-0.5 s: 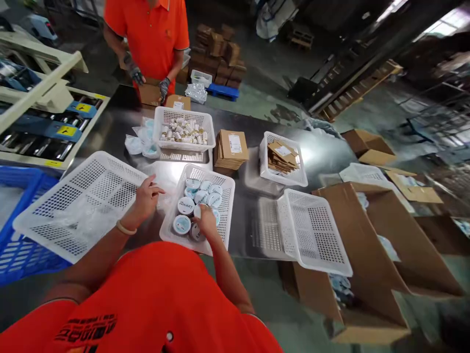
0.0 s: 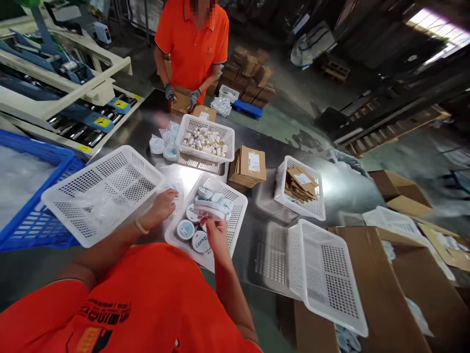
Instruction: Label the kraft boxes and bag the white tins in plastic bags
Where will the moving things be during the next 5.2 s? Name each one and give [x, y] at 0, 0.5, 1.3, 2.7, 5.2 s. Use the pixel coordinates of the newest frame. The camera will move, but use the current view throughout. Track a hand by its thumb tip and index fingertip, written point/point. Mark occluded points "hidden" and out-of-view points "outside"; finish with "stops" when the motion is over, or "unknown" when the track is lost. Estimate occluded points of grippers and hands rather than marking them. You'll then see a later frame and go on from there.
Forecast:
round white tin: [209, 211] [188, 203] [174, 187] hidden hidden
clear plastic bag: hidden hidden hidden [188, 198] [176, 215]
left hand: [173, 205]/[179, 201] [171, 210]/[185, 193] [170, 185]/[175, 176] [182, 183]/[173, 188] [161, 219]/[169, 215]
right hand: [204, 214]/[206, 210] [187, 209]/[190, 205] [182, 196]/[183, 199] [202, 199]/[204, 199] [190, 216]/[192, 211]

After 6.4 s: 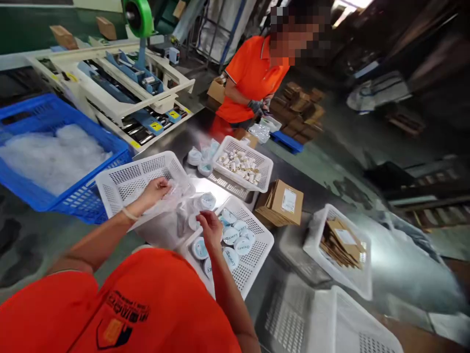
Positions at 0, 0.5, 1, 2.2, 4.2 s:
clear plastic bag: [167, 199] [209, 220] [220, 228] [202, 221] [187, 202]
round white tin: hidden hidden hidden [206, 225] [187, 201]
left hand: [172, 188]/[164, 189] [208, 198]/[201, 194] [206, 231]/[213, 230] unknown
right hand: [198, 214]/[199, 212] [220, 214]/[219, 226] [228, 220]/[218, 224] [202, 229]/[202, 225] [198, 219]/[193, 216]

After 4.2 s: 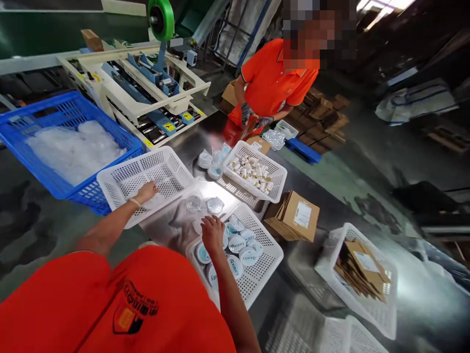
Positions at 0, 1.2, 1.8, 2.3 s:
clear plastic bag: [153, 201] [198, 232] [203, 232] [184, 221]
round white tin: hidden [218, 238] [211, 236] [186, 218]
left hand: [161, 193]/[157, 194] [195, 224]/[208, 231] [193, 230]/[195, 233] [177, 214]/[187, 209]
right hand: [203, 224]/[198, 220] [213, 234]/[218, 234] [217, 241]/[217, 232] [187, 231]/[189, 217]

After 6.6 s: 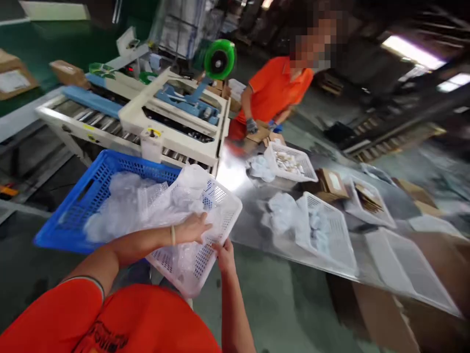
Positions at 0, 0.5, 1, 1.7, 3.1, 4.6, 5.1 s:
white perforated plastic basket: [195, 229] [250, 233] [271, 225] [277, 219] stops
bunch of clear plastic bags: [176, 211] [238, 215] [261, 217] [277, 208] [317, 221] stops
left hand: [198, 241]/[209, 227] [255, 246]/[264, 235] [271, 229]/[278, 225] [275, 204]/[270, 202] [321, 226]/[322, 215] [347, 209]/[329, 206] [340, 223]/[335, 222]
right hand: [213, 243]/[214, 235] [274, 252]/[273, 245] unknown

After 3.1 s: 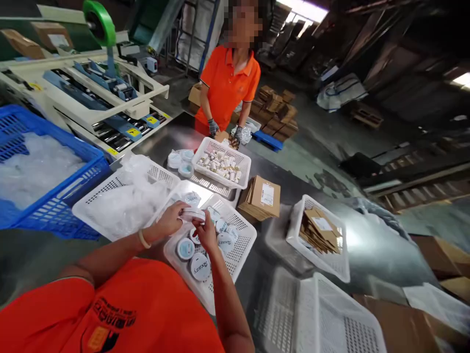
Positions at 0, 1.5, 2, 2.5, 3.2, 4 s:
clear plastic bag: hidden [196, 216] [192, 220] [180, 208] [184, 201] [183, 206]
left hand: [177, 220]/[191, 210] [192, 199]/[187, 196] [195, 221]/[193, 219] [171, 203]/[181, 200] [176, 194]/[192, 187] [134, 159]/[125, 163]
right hand: [191, 219]/[194, 215] [215, 209]/[212, 213] [201, 217]/[201, 225] unknown

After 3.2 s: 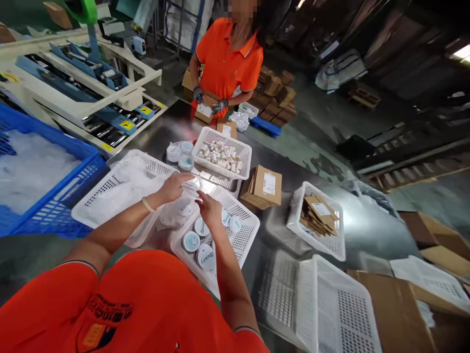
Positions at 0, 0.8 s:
left hand: [179, 190]/[195, 183] [131, 156]/[122, 161]
right hand: [192, 202]/[194, 193] [177, 218]/[173, 201]

